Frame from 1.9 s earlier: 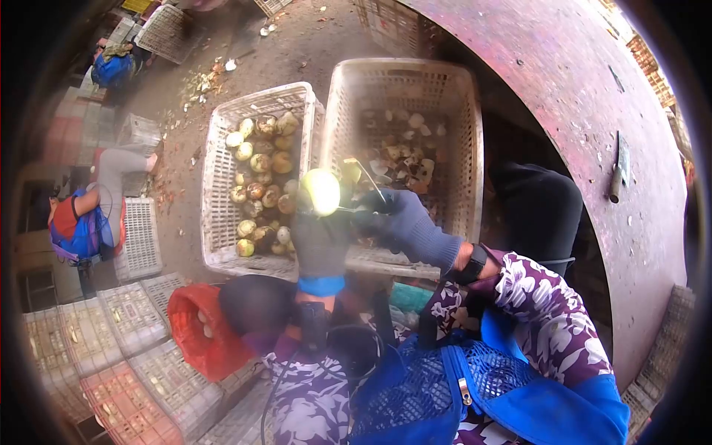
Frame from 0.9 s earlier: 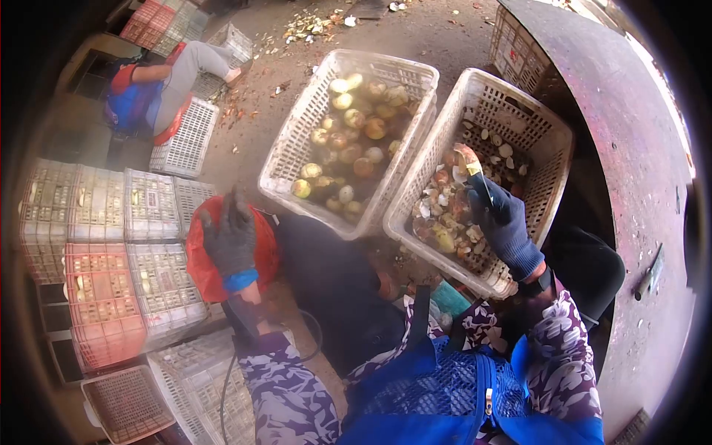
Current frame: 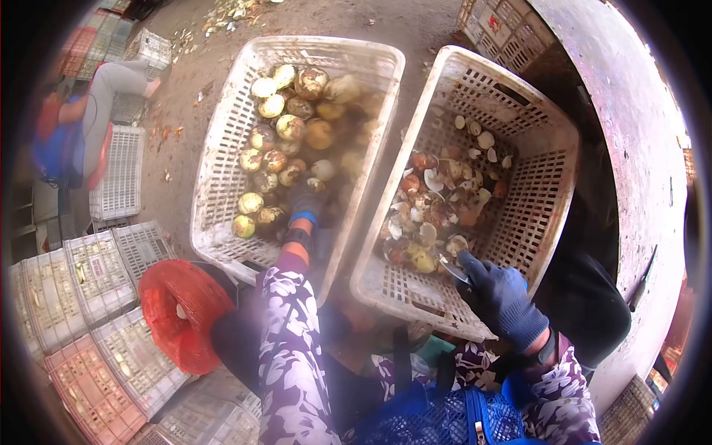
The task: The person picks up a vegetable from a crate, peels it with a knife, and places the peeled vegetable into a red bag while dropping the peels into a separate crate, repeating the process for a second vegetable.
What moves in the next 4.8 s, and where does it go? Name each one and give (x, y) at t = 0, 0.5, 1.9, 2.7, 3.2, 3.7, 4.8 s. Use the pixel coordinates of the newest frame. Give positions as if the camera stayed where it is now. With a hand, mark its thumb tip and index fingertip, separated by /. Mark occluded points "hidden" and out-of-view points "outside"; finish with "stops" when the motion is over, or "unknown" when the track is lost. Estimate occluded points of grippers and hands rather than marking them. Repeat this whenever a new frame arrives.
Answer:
curved peeling knife: (456, 273) (472, 281) (477, 321) (523, 269) (497, 248) (504, 292) (464, 314)
yellowish onion: hidden (320, 174) (481, 338) (467, 326) (468, 313) (459, 304) (445, 315)
left hand: (327, 192)/(308, 172) (306, 180)/(316, 149) (468, 353)/(476, 322) (470, 346)/(467, 286) (472, 336)/(458, 269) (486, 325)/(438, 244) (467, 336)/(449, 273)
right hand: (459, 286)/(464, 259) (475, 299)/(480, 265) (493, 307)/(516, 266) (515, 291)/(497, 300) (480, 302)/(470, 284) (495, 318)/(474, 315) (485, 325)/(493, 309)

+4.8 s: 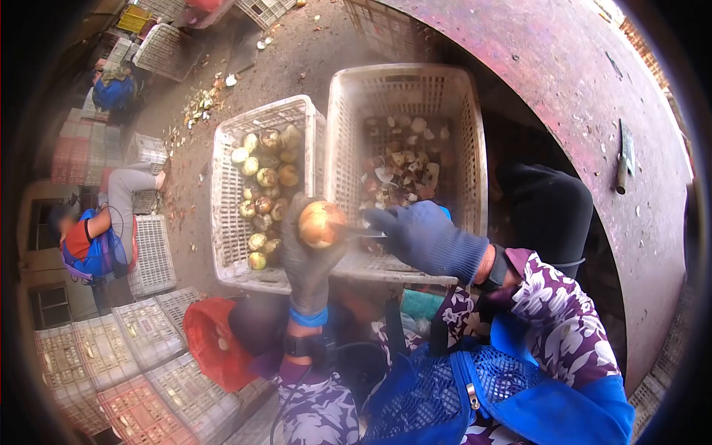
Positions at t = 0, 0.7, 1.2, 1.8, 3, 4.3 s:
curved peeling knife: (358, 231) (373, 230) (366, 231) (374, 228) (388, 186) (380, 200)
yellowish onion: (320, 224) (343, 247) (337, 238) (340, 238) (353, 229) (348, 227)
left hand: (349, 238)/(311, 198) (350, 250)/(341, 229) (332, 239)/(341, 222) (332, 242)/(337, 218) (346, 239)/(348, 207) (378, 243)/(340, 194)
right hand: (386, 237)/(384, 222) (388, 223)/(375, 211) (387, 226)/(380, 213) (391, 253)/(386, 259) (372, 215)/(374, 218) (365, 220)/(358, 206)

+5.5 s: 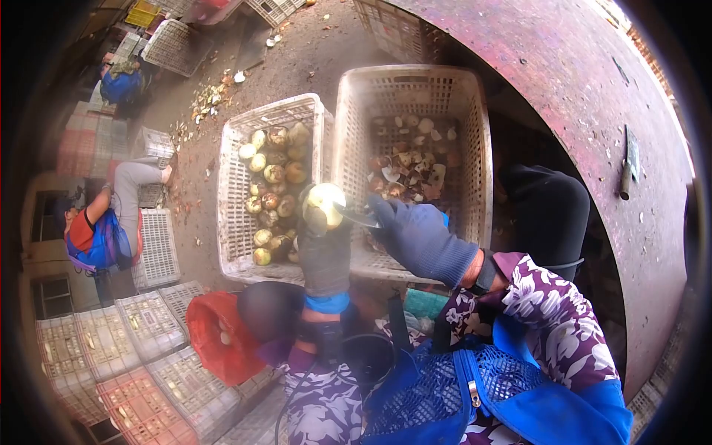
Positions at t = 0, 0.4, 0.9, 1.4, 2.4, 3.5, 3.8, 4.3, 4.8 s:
curved peeling knife: (359, 219) (370, 209) (376, 219) (364, 207) (352, 212) (391, 176) (405, 155) (376, 191) (381, 197)
yellowish onion: (325, 206) (336, 209) (328, 210) (352, 224) (342, 221) (372, 228) (360, 223) (361, 223) (365, 230)
left hand: (313, 215)/(320, 192) (348, 216)/(322, 187) (330, 215)/(318, 192) (353, 233)/(346, 204) (336, 220)/(339, 202) (379, 231)/(358, 201) (356, 226)/(348, 200) (380, 231)/(358, 199) (383, 240)/(358, 203)
right hand: (380, 234)/(378, 203) (380, 226)/(383, 220) (380, 235)/(385, 233) (379, 225)/(369, 205) (372, 229)/(374, 211) (384, 209)/(376, 196) (389, 187)/(381, 189) (380, 214)/(365, 175) (384, 219)/(379, 205)

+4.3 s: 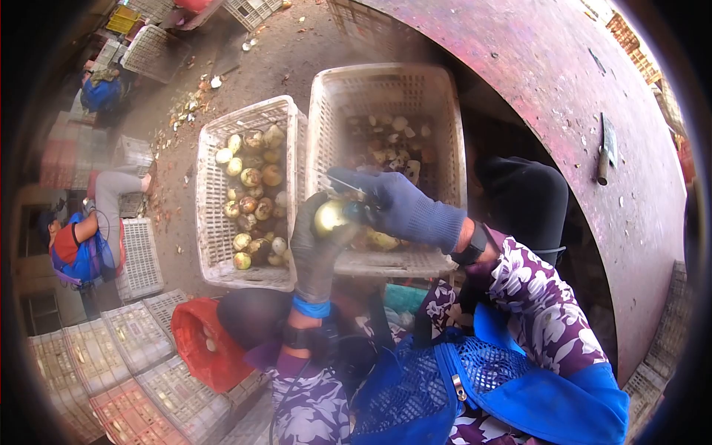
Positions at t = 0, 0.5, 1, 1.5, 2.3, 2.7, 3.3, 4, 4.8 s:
curved peeling knife: (347, 186) (352, 192) (369, 172) (351, 182) (356, 183) (357, 189) (362, 177) (343, 201) (345, 203)
yellowish onion: (334, 218) (338, 225) (304, 213) (325, 215) (318, 212) (312, 212) (336, 212) (334, 221) (340, 229)
left hand: (352, 225)/(330, 194) (355, 234)/(330, 199) (293, 220)/(293, 195) (328, 223)/(310, 191) (299, 216)/(318, 194) (298, 218)/(307, 196) (361, 228)/(322, 187) (360, 231)/(318, 187) (360, 230)/(337, 195)
right hand: (351, 208)/(336, 171) (356, 213)/(351, 200) (367, 185)/(364, 176) (346, 215)/(340, 201) (349, 216)/(344, 211) (355, 213)/(354, 173) (349, 206)/(347, 207) (345, 226)/(331, 198) (352, 225)/(345, 216)

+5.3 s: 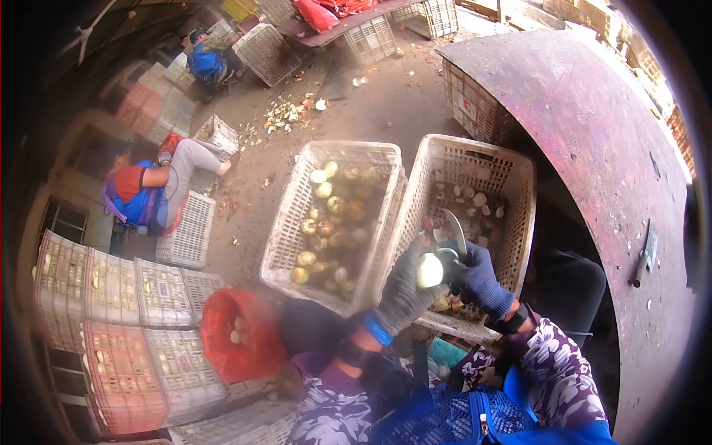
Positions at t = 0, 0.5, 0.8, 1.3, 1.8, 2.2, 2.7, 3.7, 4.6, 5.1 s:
curved peeling knife: (457, 234) (455, 238) (454, 237) (459, 230) (474, 217) (438, 249) (434, 262) (423, 266) (434, 265) (447, 260)
yellowish onion: (428, 270) (426, 262) (421, 266) (413, 260) (403, 255) (412, 257) (413, 264) (397, 247) (410, 255) (405, 256)
left hand: (449, 283)/(432, 241) (436, 266)/(420, 243) (434, 270)/(422, 245) (421, 268)/(411, 243) (410, 259)/(405, 238) (426, 264)/(414, 236) (428, 270)/(414, 245) (381, 246)/(402, 237) (423, 261)/(405, 236) (411, 264)/(403, 238)
right hand: (441, 259)/(438, 253) (437, 262)/(436, 246) (435, 264)/(432, 252) (437, 257)/(434, 251) (447, 248)/(441, 239) (435, 269)/(430, 241) (436, 279)/(431, 250) (438, 278)/(441, 247) (442, 279)/(444, 275) (446, 283)/(442, 292)

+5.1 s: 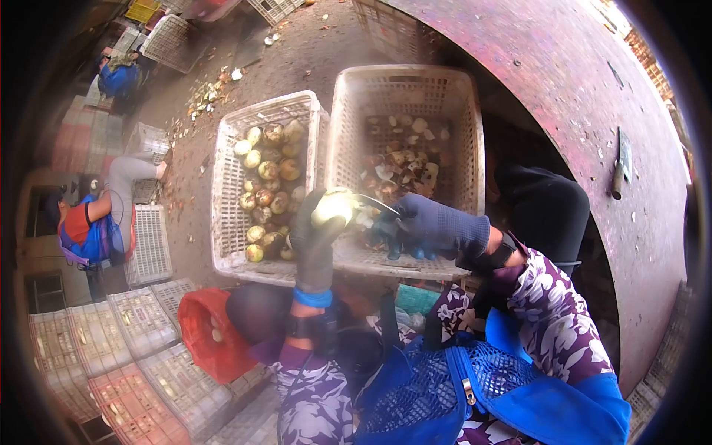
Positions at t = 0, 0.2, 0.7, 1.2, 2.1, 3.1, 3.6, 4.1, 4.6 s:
curved peeling knife: (378, 204) (380, 188) (398, 152) (371, 184) (375, 192) (379, 177) (375, 199) (374, 212) (373, 211)
yellowish onion: (334, 209) (334, 209) (331, 215) (204, 292) (340, 228) (180, 348) (206, 329) hidden hidden
left hand: (337, 218)/(324, 190) (343, 218)/(327, 190) (328, 215)/(331, 192) (189, 312)/(200, 281) (326, 236)/(340, 217) (177, 367)/(182, 332) (230, 227)/(234, 218) (313, 249)/(307, 242) (302, 245)/(291, 231)
right hand: (383, 231)/(384, 240) (372, 215)/(368, 197) (389, 185)/(382, 190) (382, 208)/(369, 199) (365, 224)/(357, 218) (383, 195)/(377, 182) (385, 212)/(376, 189) (385, 223)/(376, 199) (391, 221)/(379, 196)

